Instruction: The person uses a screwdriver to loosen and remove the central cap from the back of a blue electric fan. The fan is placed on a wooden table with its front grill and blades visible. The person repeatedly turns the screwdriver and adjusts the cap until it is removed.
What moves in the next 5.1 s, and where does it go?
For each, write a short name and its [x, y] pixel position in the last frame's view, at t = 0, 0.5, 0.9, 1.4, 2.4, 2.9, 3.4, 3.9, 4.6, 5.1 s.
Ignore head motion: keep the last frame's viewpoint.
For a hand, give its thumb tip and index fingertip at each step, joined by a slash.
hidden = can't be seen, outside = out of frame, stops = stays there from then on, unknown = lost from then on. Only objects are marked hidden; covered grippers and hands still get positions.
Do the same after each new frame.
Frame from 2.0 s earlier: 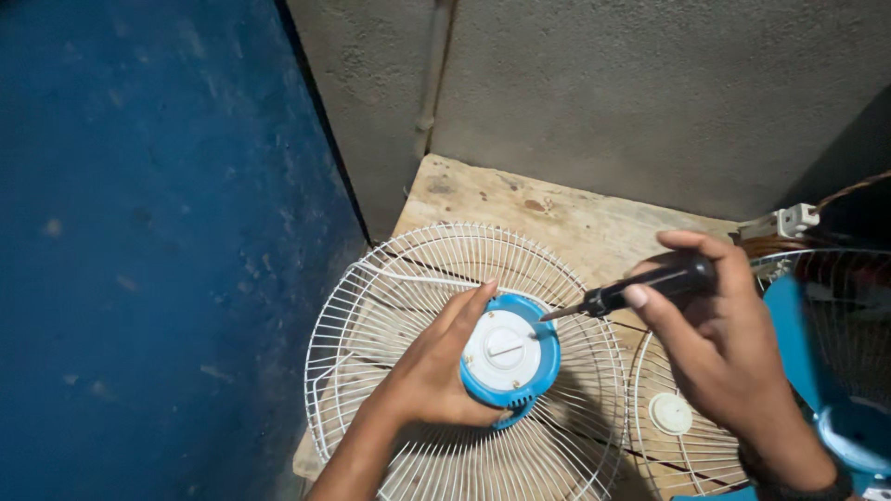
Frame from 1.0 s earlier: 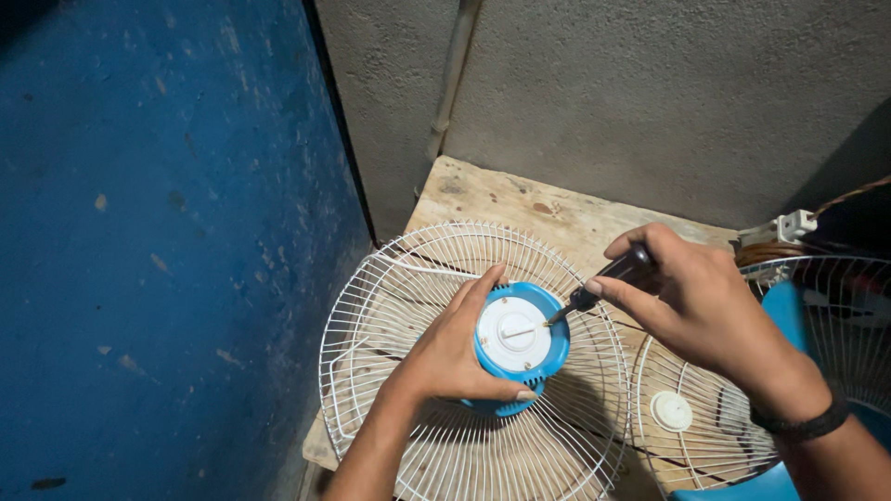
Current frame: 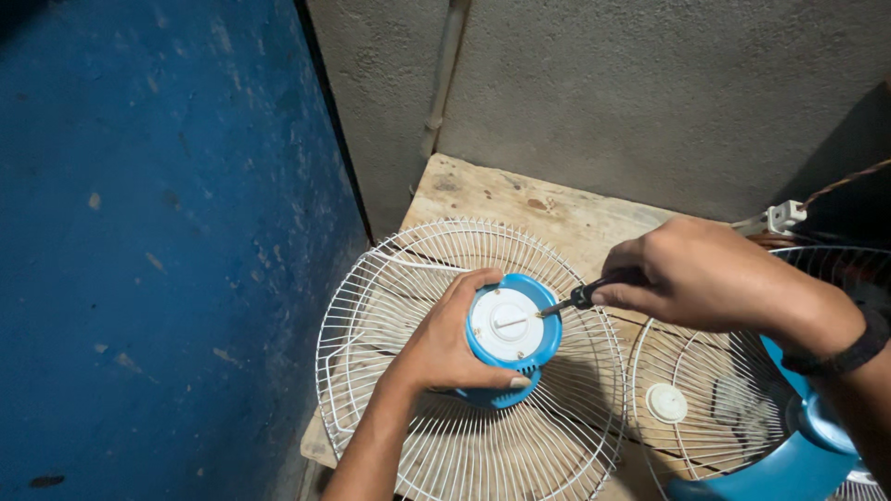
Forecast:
black-handled screwdriver: [592, 294] [591, 289] [593, 276] [607, 279] [588, 299] [577, 300] [574, 303] [578, 303] [575, 305] [580, 294]
blue fan motor with white wire grill: [503, 345] [506, 347] [498, 351] [483, 356] [494, 350] stops
left hand: [518, 388]/[495, 275] [520, 390]/[507, 285] [517, 310]/[518, 282] [426, 265]/[399, 252] [494, 298]/[498, 274] [486, 293]/[498, 272] [480, 306]/[496, 276] stops
right hand: [595, 306]/[607, 285] [613, 291]/[585, 274] [615, 300]/[586, 258] [616, 300]/[606, 267] [596, 316]/[596, 284] [580, 310]/[608, 294] [573, 322]/[603, 295] [582, 313]/[587, 284] [576, 324]/[581, 287] [586, 304]/[592, 283]

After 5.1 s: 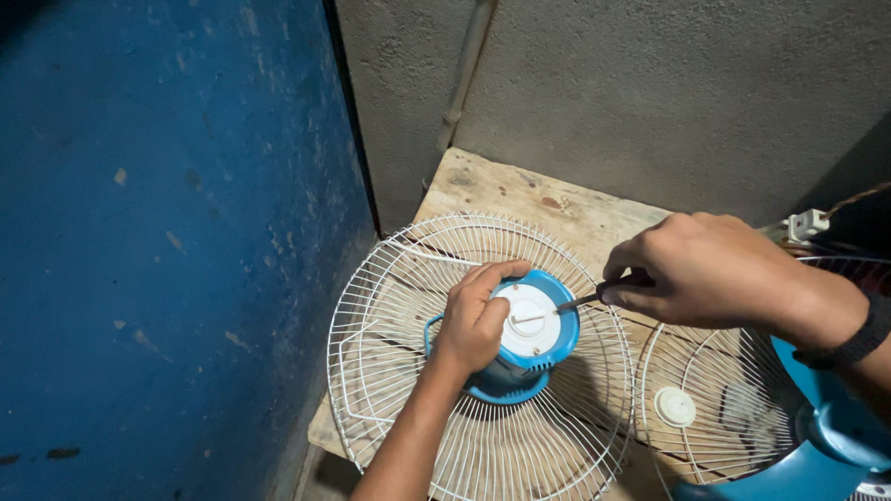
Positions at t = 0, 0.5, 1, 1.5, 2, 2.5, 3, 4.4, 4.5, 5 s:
black-handled screwdriver: [607, 291] [606, 299] [604, 299] [596, 300] [590, 303] [600, 295] [595, 297] [605, 289] stops
right hand: [614, 301]/[619, 281] [614, 291]/[621, 291] [604, 290]/[615, 289] [602, 309]/[590, 288] [595, 305]/[633, 295] [601, 312]/[618, 286] [594, 297]/[597, 280] [615, 303]/[608, 273] [612, 303]/[609, 275] [606, 295]/[611, 277]

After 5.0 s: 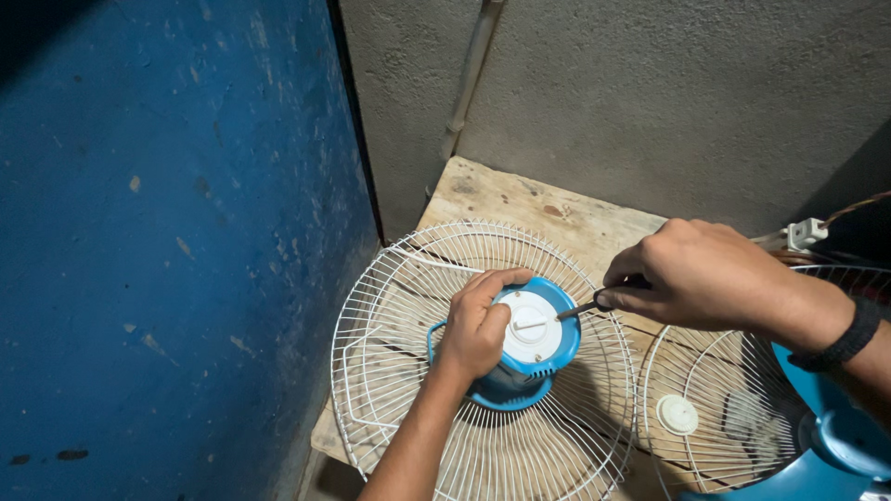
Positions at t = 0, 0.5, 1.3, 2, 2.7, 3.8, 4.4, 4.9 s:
black-handled screwdriver: [606, 298] [605, 299] [585, 310] [590, 305] [599, 307] [605, 293] stops
right hand: [608, 304]/[613, 286] [604, 307]/[611, 284] [588, 309]/[613, 299] [595, 317]/[578, 276] [603, 311]/[587, 287] [598, 305]/[601, 281] [601, 287]/[585, 274] [606, 305]/[599, 281]

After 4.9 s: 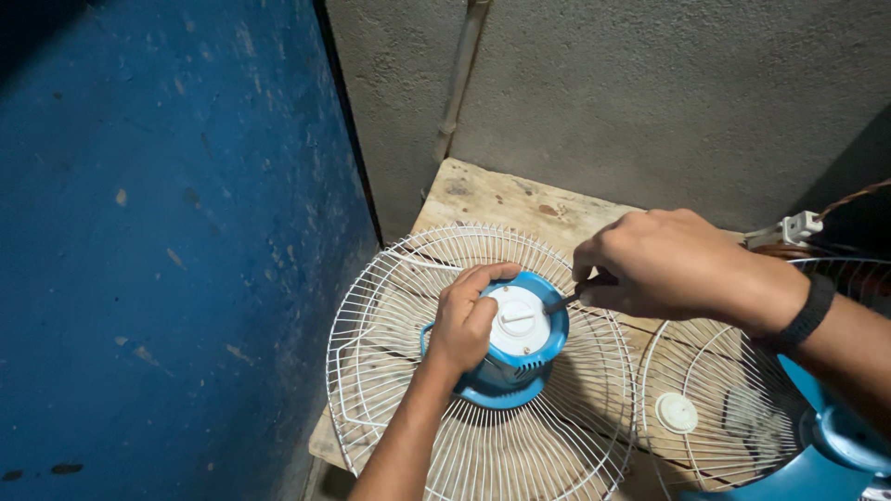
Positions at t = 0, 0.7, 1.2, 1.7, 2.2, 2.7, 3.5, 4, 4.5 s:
right hand: [591, 302]/[585, 278] [601, 286]/[601, 271] [596, 315]/[592, 281] [592, 298]/[598, 279] [590, 297]/[589, 278] [585, 296]/[584, 278] [583, 301]/[595, 283] [585, 302]/[606, 281] [580, 303]/[571, 283]

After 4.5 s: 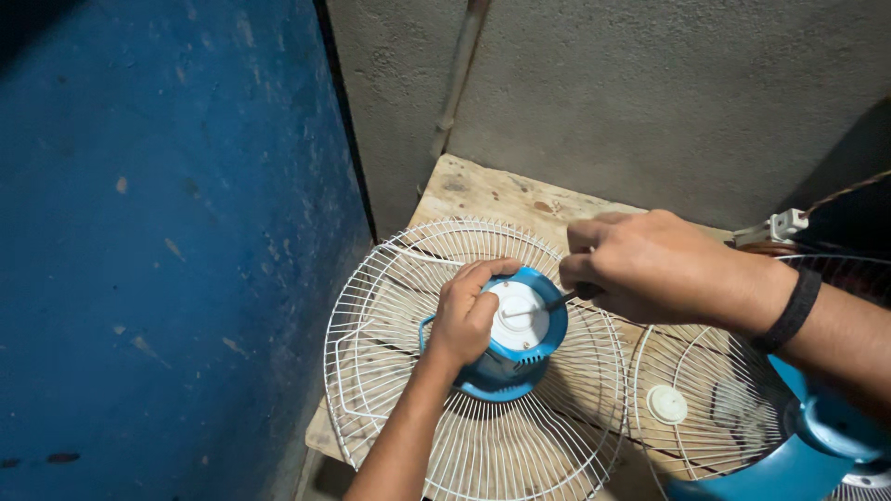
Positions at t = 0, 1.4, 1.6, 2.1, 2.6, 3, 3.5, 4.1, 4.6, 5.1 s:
black-handled screwdriver: [585, 291] [598, 278] [598, 274] [590, 282] [578, 292] [583, 290] [578, 291] [595, 285] [590, 288] [583, 283]
right hand: [583, 298]/[574, 278] [598, 295]/[604, 264] [602, 294]/[602, 263] [598, 299]/[581, 269] [586, 293]/[599, 275] [591, 300]/[579, 274] [586, 283]/[570, 272] [594, 296]/[599, 264] [588, 295]/[598, 279] [592, 288]/[574, 274]

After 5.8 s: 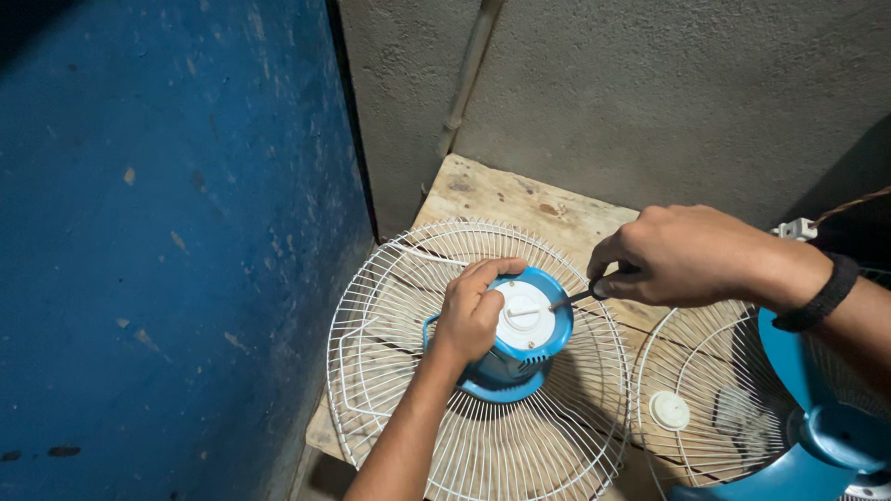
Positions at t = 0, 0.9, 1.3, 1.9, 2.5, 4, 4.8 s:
right hand: [605, 294]/[594, 276] [604, 293]/[597, 275] [594, 295]/[621, 280] [602, 300]/[606, 274] [599, 301]/[584, 298] [597, 262]/[606, 268] [593, 266]/[614, 278]

